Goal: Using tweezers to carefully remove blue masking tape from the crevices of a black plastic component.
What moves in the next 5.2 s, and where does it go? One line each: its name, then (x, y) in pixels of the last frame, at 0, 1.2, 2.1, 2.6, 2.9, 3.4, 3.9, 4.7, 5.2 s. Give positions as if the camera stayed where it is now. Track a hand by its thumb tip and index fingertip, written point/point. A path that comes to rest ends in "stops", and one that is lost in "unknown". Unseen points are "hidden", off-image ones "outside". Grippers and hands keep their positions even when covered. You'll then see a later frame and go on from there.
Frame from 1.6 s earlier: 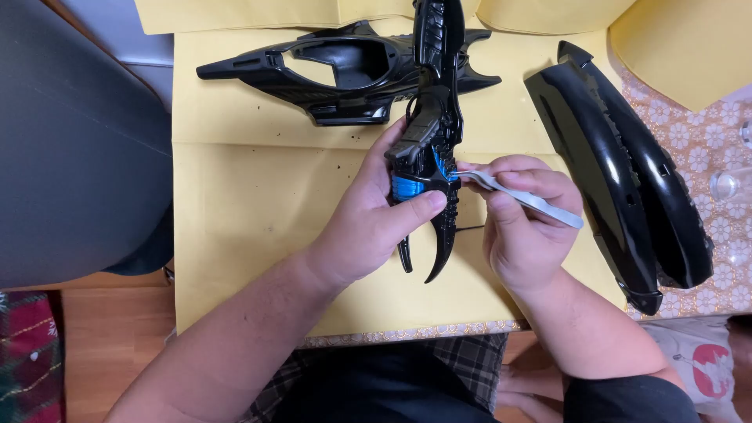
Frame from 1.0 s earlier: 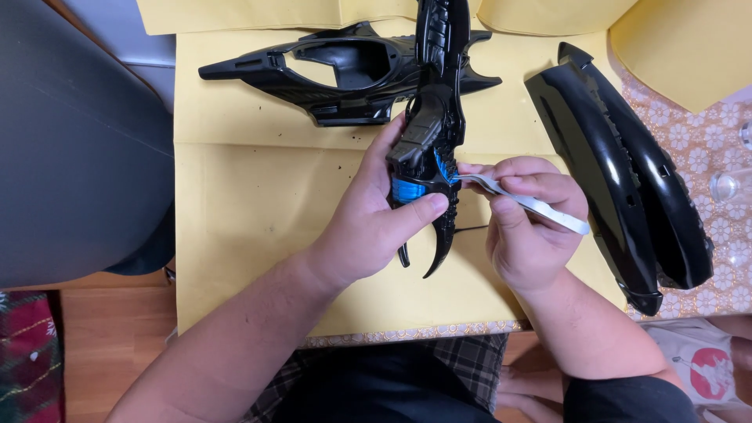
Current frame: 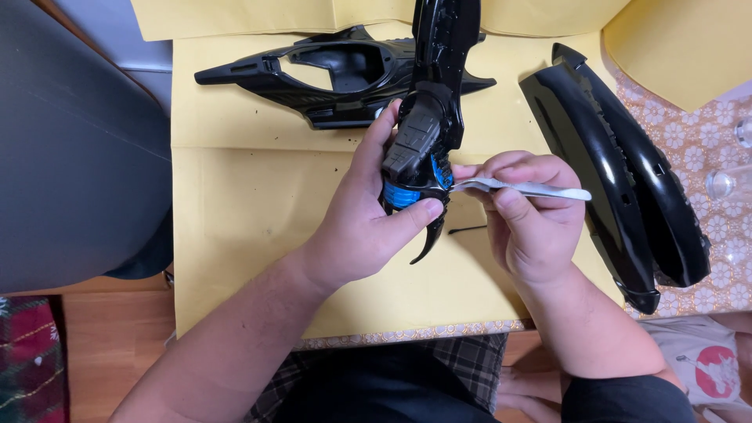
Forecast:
black plastic gun-shaped component with blue tape: (430, 127) (434, 125) (439, 111) (473, 146) (478, 155) (423, 119) (420, 124) (424, 140) (422, 141)
silver curved tweezers: (524, 188) (528, 186) hidden hidden hidden (516, 170) (556, 174) (512, 197) (509, 207)
left hand: (437, 204)/(396, 105) (439, 208)/(403, 107) (431, 196)/(395, 108) (437, 186)/(422, 136) (429, 190)/(434, 142) (429, 201)/(394, 108) (415, 198)/(397, 127) (427, 197)/(421, 129) (422, 192)/(414, 129)
right hand: (502, 194)/(505, 180) (504, 192)/(510, 175) (452, 195)/(456, 173) (450, 186)/(449, 183) (452, 189)/(452, 191) (480, 168)/(482, 163) (621, 139)/(548, 156) (495, 203)/(500, 180) (480, 208)/(489, 188)

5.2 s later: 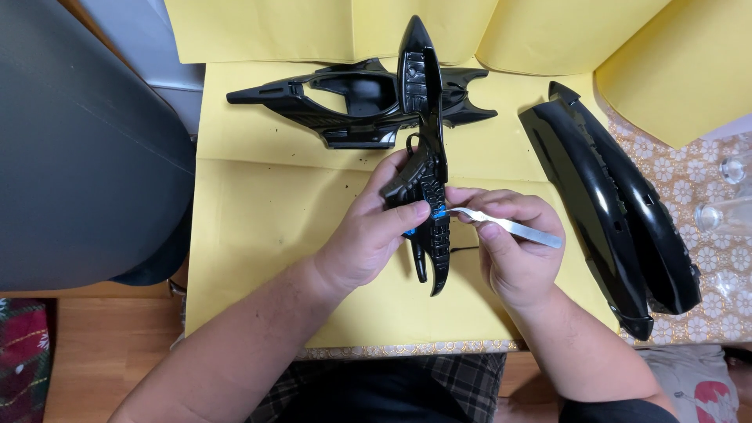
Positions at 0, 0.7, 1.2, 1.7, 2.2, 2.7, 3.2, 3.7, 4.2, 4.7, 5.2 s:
left hand: (428, 209)/(422, 152) (433, 215)/(426, 153) (428, 212)/(426, 160) (420, 206)/(430, 166) (418, 206)/(427, 168) (423, 207)/(429, 160) (426, 206)/(434, 168) (428, 204)/(435, 166) (430, 203)/(433, 171) (427, 203)/(430, 161) (426, 205)/(428, 163)

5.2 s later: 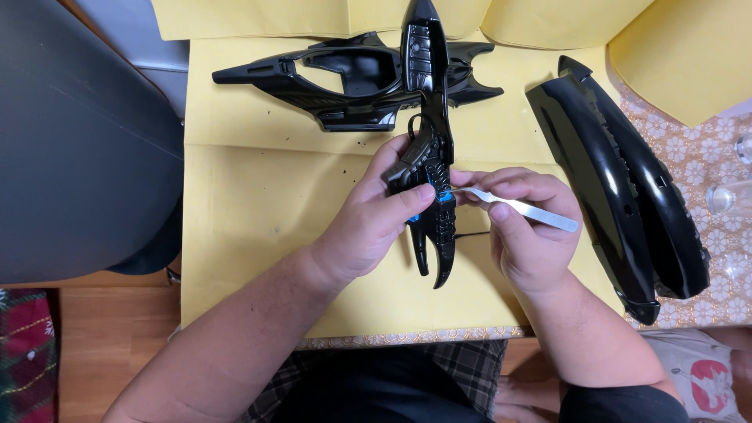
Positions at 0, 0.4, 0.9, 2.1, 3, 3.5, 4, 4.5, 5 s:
silver curved tweezers: (518, 207) (517, 207) (520, 209) (514, 197) (516, 201) (515, 203) (512, 204) (510, 194) (520, 206)

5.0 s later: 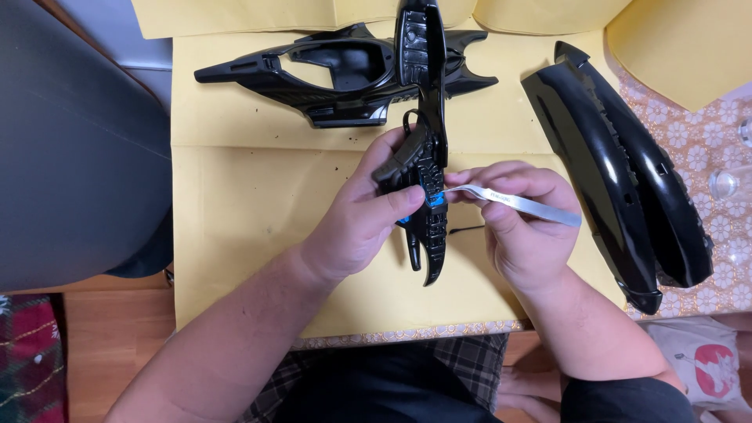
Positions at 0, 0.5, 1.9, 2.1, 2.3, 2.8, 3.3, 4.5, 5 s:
black plastic gun-shaped component with blue tape: (428, 141) (431, 145) (431, 145) (431, 145) (427, 134) (437, 136) (445, 144) (443, 151) (443, 152)
silver curved tweezers: (515, 202) (523, 214) (520, 206) (534, 204) (548, 170) (472, 207) hidden hidden hidden
left hand: (423, 192)/(429, 139) (424, 197)/(424, 135) (428, 195)/(433, 142) (423, 193)/(425, 139) (426, 189)/(413, 125) (434, 188)/(412, 113) (438, 199)/(418, 127) (435, 197)/(426, 138) (435, 198)/(424, 137)
right hand: (490, 210)/(495, 191) (497, 219)/(501, 199) (495, 207)/(498, 192) (513, 203)/(508, 184) (527, 155)/(504, 160) (475, 190)/(472, 190) (451, 193)/(456, 194) (459, 187)/(459, 195) (446, 198)/(453, 200)

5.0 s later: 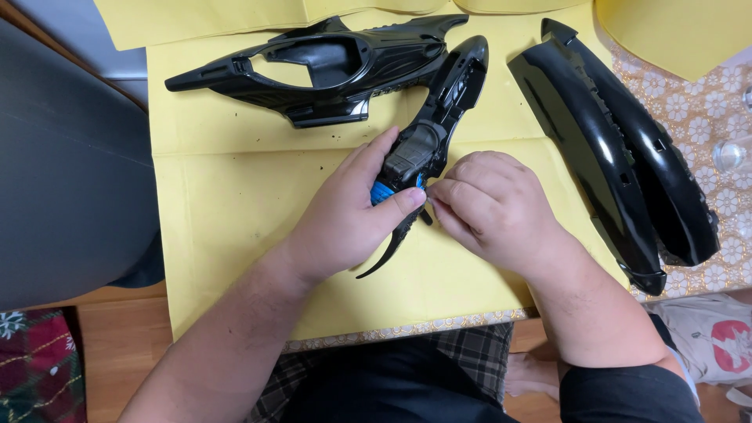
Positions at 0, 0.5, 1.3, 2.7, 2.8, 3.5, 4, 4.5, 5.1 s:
black plastic gun-shaped component with blue tape: (424, 143) (423, 148) (425, 149) (424, 153) (426, 151) (426, 151) (426, 152) (427, 151) (434, 164)
left hand: (418, 192)/(404, 129) (418, 196)/(399, 130) (416, 193)/(403, 132) (418, 196)/(405, 135) (420, 196)/(410, 135) (416, 191)/(406, 135) (417, 188)/(420, 140) (416, 189)/(423, 145) (409, 181)/(424, 155)
right hand: (429, 191)/(437, 192) (427, 194)/(428, 190) (427, 200)/(433, 201) (426, 202)/(437, 205) (428, 199)/(437, 204) (431, 195)/(437, 201) (432, 199)/(438, 205) (430, 197)/(439, 205) (439, 204)/(435, 213)

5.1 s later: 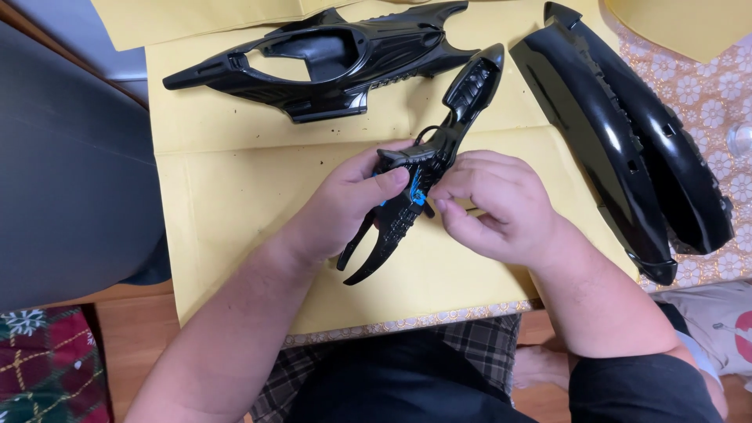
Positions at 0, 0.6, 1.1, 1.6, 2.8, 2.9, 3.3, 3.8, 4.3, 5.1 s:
left hand: (408, 173)/(423, 147) (412, 191)/(419, 144) (415, 190)/(419, 140) (415, 190)/(418, 143) (416, 188)/(420, 145) (418, 188)/(423, 143) (414, 187)/(420, 146) (416, 185)/(424, 149) (418, 183)/(429, 143) (414, 190)/(421, 144)
right hand: (437, 196)/(434, 205) (434, 198)/(439, 194) (437, 201)/(444, 191) (435, 199)/(445, 192) (437, 196)/(447, 189) (435, 196)/(446, 189) (437, 201)/(447, 193) (428, 199)/(439, 194) (430, 199)/(437, 189) (428, 197)/(438, 184)

